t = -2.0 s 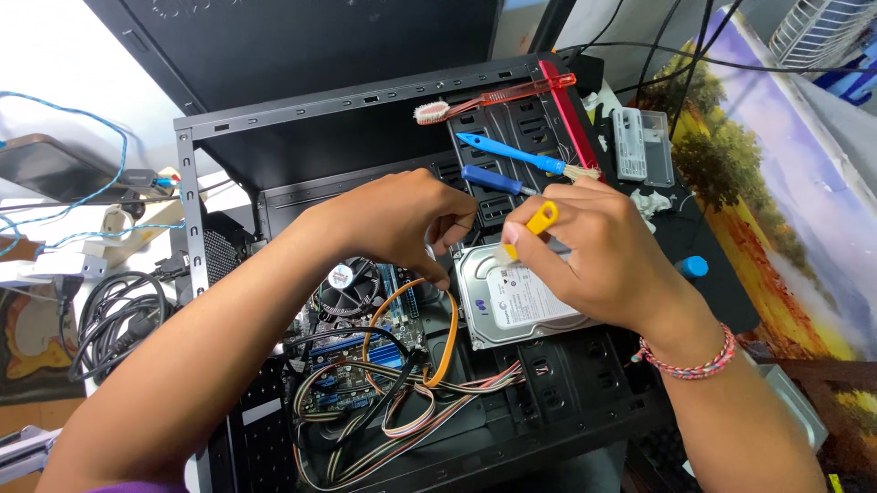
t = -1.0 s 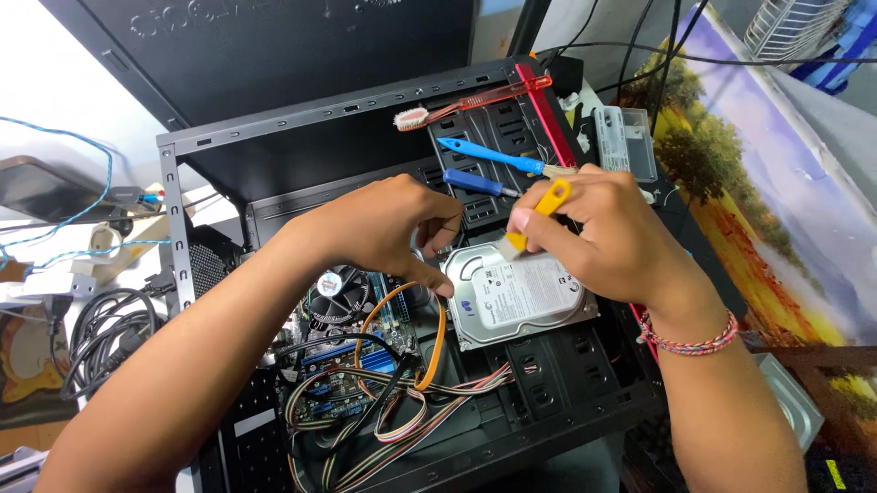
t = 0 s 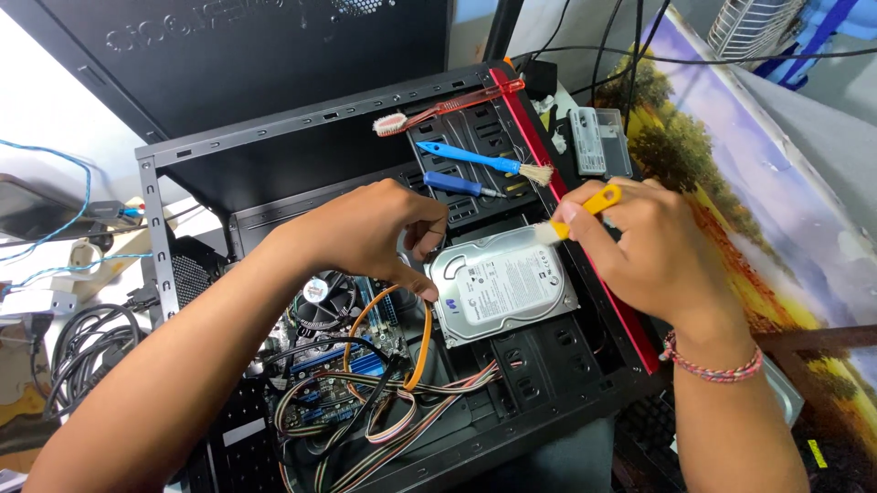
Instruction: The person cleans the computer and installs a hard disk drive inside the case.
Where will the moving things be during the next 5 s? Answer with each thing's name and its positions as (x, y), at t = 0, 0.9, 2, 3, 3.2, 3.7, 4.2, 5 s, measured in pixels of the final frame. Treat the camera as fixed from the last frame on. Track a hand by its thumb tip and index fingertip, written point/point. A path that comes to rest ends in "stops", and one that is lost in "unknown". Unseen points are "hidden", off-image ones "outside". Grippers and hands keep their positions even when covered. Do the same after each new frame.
yellow-handled brush: (578, 214) (569, 222) (431, 265) (485, 245) (491, 243) (518, 247) (527, 238) (606, 236)
left hand: (429, 304)/(408, 255) (428, 306)/(411, 255) (414, 296)/(423, 247) (414, 297)/(417, 250) (413, 297)/(418, 250) (412, 299)/(415, 250) (417, 302)/(412, 253) (420, 301)/(412, 255)
right hand: (573, 207)/(570, 214) (549, 223)/(561, 235) (408, 280)/(423, 277) (458, 261)/(472, 260) (467, 256)/(484, 256) (492, 257)/(505, 265) (503, 247)/(513, 261) (590, 226)/(583, 243)

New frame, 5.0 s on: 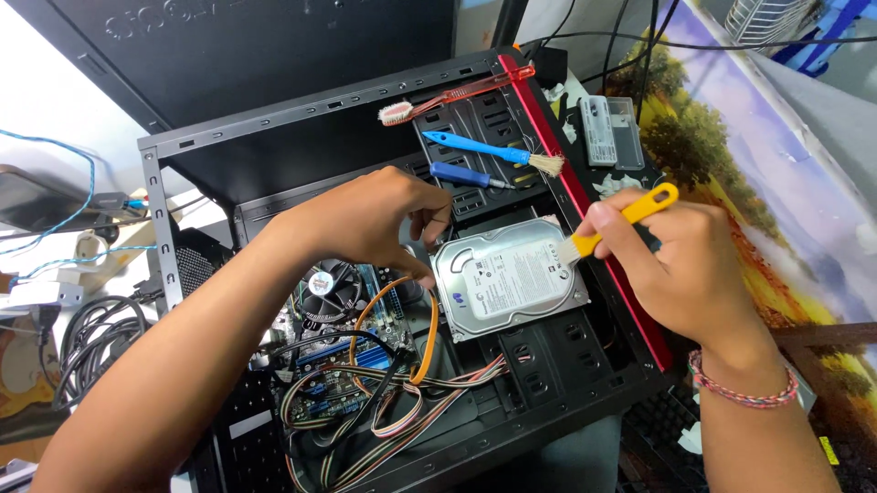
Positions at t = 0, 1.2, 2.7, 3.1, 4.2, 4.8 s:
yellow-handled brush: (617, 223) (626, 235) (494, 298) (496, 302) (528, 313) (576, 304)
right hand: (600, 213)/(593, 231) (612, 220)/(604, 233) (470, 311)/(470, 310) (470, 313)/(474, 316) (495, 321)/(511, 329) (548, 298)/(551, 309)

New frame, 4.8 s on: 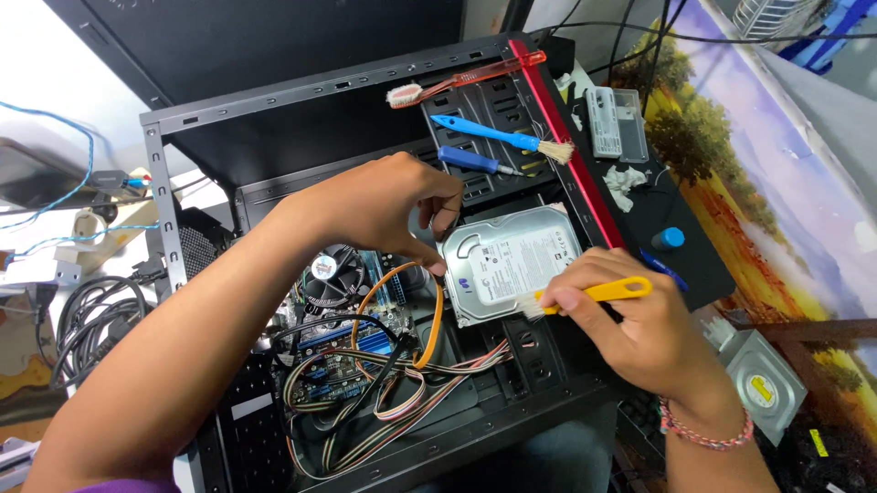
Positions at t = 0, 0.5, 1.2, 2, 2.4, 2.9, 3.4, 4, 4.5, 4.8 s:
yellow-handled brush: (586, 296) (581, 282) (622, 274) (674, 276) (687, 272) (676, 278) (667, 269) (659, 272) (605, 278) (523, 287)
left hand: (438, 280)/(431, 232) (441, 277)/(430, 232) (449, 270)/(440, 223) (446, 267)/(441, 220) (447, 268)/(440, 219) (444, 270)/(440, 222) (447, 268)/(442, 224) (447, 273)/(435, 227) (448, 289)/(450, 241) (437, 286)/(456, 235)
right hand: (559, 289)/(560, 300) (562, 275)/(560, 289) (596, 268)/(598, 276) (644, 258)/(635, 286) (658, 249)/(647, 277) (649, 258)/(636, 278) (643, 252)/(633, 271) (628, 248)/(620, 271) (568, 262)/(565, 259) (493, 294)/(487, 278)

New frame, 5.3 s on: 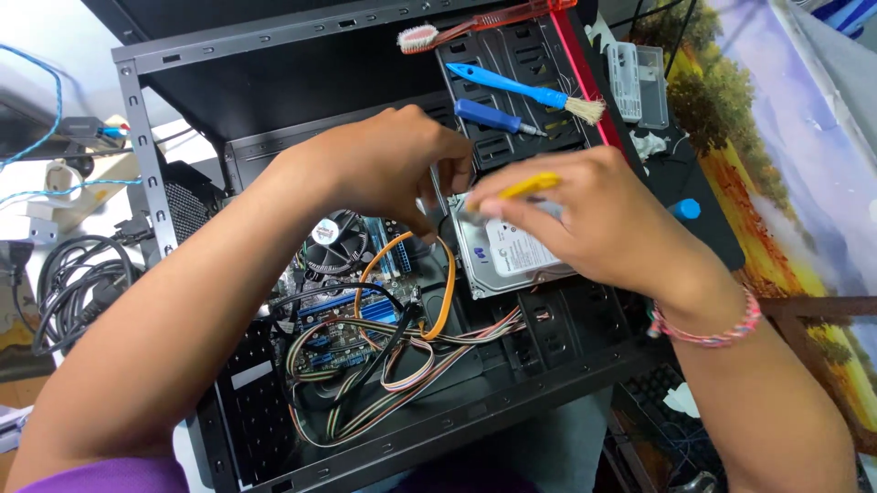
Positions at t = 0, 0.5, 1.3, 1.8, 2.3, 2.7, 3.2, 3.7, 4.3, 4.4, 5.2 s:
yellow-handled brush: (514, 192) (587, 165) (675, 229) (616, 257) (512, 290) (518, 255) (504, 262) (646, 236) (676, 183) (639, 118) (494, 57)
left hand: (426, 243)/(447, 188) (429, 258)/(439, 205) (453, 257)/(472, 193) (457, 255)/(478, 193) (460, 243)/(481, 191) (472, 207)/(480, 186) (471, 205)/(480, 184) (471, 220)/(475, 188) (469, 214)/(473, 186) (467, 212)/(472, 185) (453, 197)/(458, 171)
right hand: (495, 211)/(480, 200) (562, 173)/(558, 167) (643, 232)/(637, 228) (582, 260)/(592, 272) (477, 296)/(486, 289) (483, 266)/(485, 260) (481, 280)/(483, 271) (619, 232)/(612, 238) (659, 179)/(650, 178) (613, 132)/(611, 120) (496, 58)/(509, 45)

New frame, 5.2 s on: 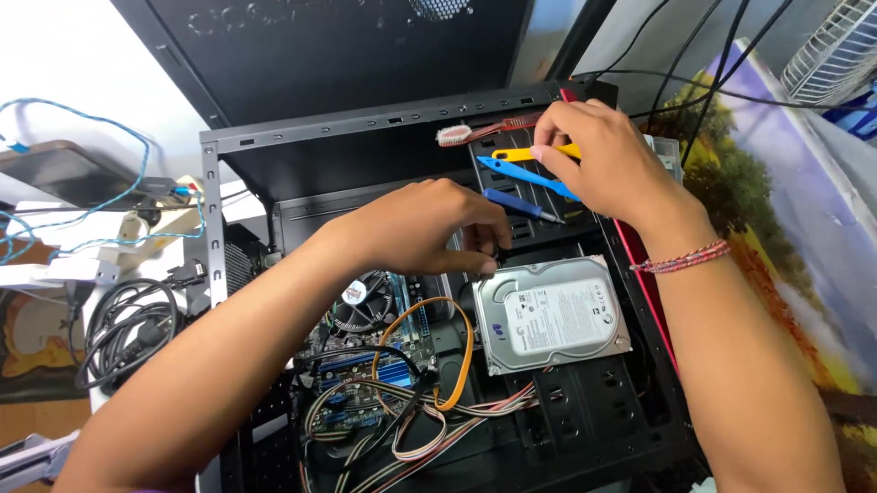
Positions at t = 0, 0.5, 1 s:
yellow-handled brush: (534, 153) (515, 161) hidden
blue-handled screwdriver: (521, 205) (504, 201) (515, 183)
right hand: (536, 154)/(548, 144) (513, 202)/(533, 184) (505, 184)/(520, 164)

